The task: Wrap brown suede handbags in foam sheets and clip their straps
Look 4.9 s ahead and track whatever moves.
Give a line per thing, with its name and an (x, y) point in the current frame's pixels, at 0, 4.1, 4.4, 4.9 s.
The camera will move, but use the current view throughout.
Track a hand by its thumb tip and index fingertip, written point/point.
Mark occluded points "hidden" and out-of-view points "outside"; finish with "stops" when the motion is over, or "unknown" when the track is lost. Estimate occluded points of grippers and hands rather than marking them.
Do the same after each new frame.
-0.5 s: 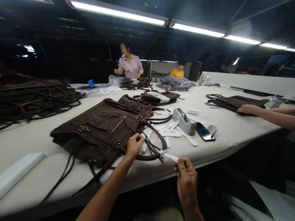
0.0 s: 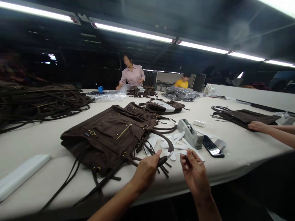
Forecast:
brown suede handbag: (107, 135) (139, 122) stops
left hand: (154, 165)/(162, 153) outside outside outside
right hand: (187, 152)/(186, 155) (100, 147)/(95, 143) (99, 146)/(95, 142) (101, 145)/(97, 143)

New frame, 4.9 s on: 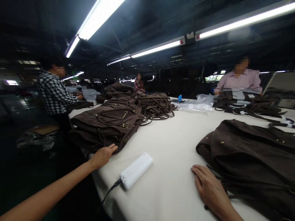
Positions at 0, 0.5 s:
stack of brown suede handbags: (108, 124) (105, 132)
left hand: (108, 154)/(117, 150) (103, 170)/(107, 159)

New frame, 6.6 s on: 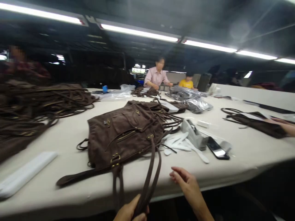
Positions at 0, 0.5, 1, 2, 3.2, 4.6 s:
white serrated strap clip: hidden hidden hidden (153, 208) (129, 193) (137, 197)
left hand: (148, 213)/(152, 210) (151, 203)/(151, 202) (131, 184)/(132, 180) (131, 193)/(141, 193) (130, 199)/(138, 203) (133, 199)/(137, 194)
right hand: (173, 172)/(171, 169) (175, 139)/(173, 138) (170, 138)/(168, 139) (150, 208)/(152, 219) (141, 204)/(140, 199) (138, 197)/(143, 201)

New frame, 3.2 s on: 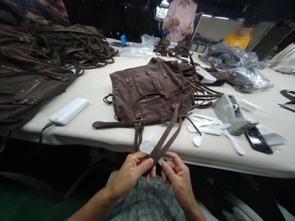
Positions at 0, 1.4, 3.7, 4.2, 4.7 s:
brown suede handbag: (150, 93) (153, 92) hidden (153, 96) (156, 94)
white serrated strap clip: (152, 152) (160, 157) hidden (171, 167) (173, 161)
left hand: (155, 159)/(161, 162) (156, 158)/(160, 155) unknown

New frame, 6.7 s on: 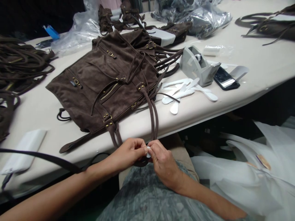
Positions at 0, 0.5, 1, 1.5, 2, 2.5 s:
brown suede handbag: (105, 85) (107, 88) (106, 85) (104, 84) (95, 89) (89, 90)
white serrated strap clip: (148, 151) (152, 148) (152, 149) (142, 151) (154, 138) (166, 125)
left hand: (152, 148)/(144, 155) (155, 148)/(149, 154) (152, 152)/(145, 165) (128, 147)/(128, 162) (156, 134)/(154, 151) (125, 141)/(113, 122)
right hand: (151, 150)/(147, 153) (155, 147)/(153, 154) (155, 148)/(155, 156) (155, 147)/(157, 156) (158, 147)/(158, 155) (161, 117)/(158, 106)

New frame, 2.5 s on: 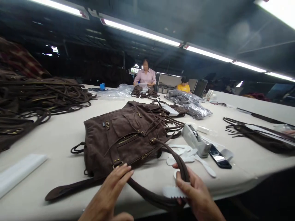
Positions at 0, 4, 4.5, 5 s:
brown suede handbag: (124, 138) (155, 113) stops
brown suede handbag: hidden hidden (157, 87) (122, 139)
white serrated strap clip: (174, 192) (166, 168) (166, 168) hidden
right hand: (176, 180)/(170, 168) outside/(117, 161) (160, 98)/(152, 99) unknown

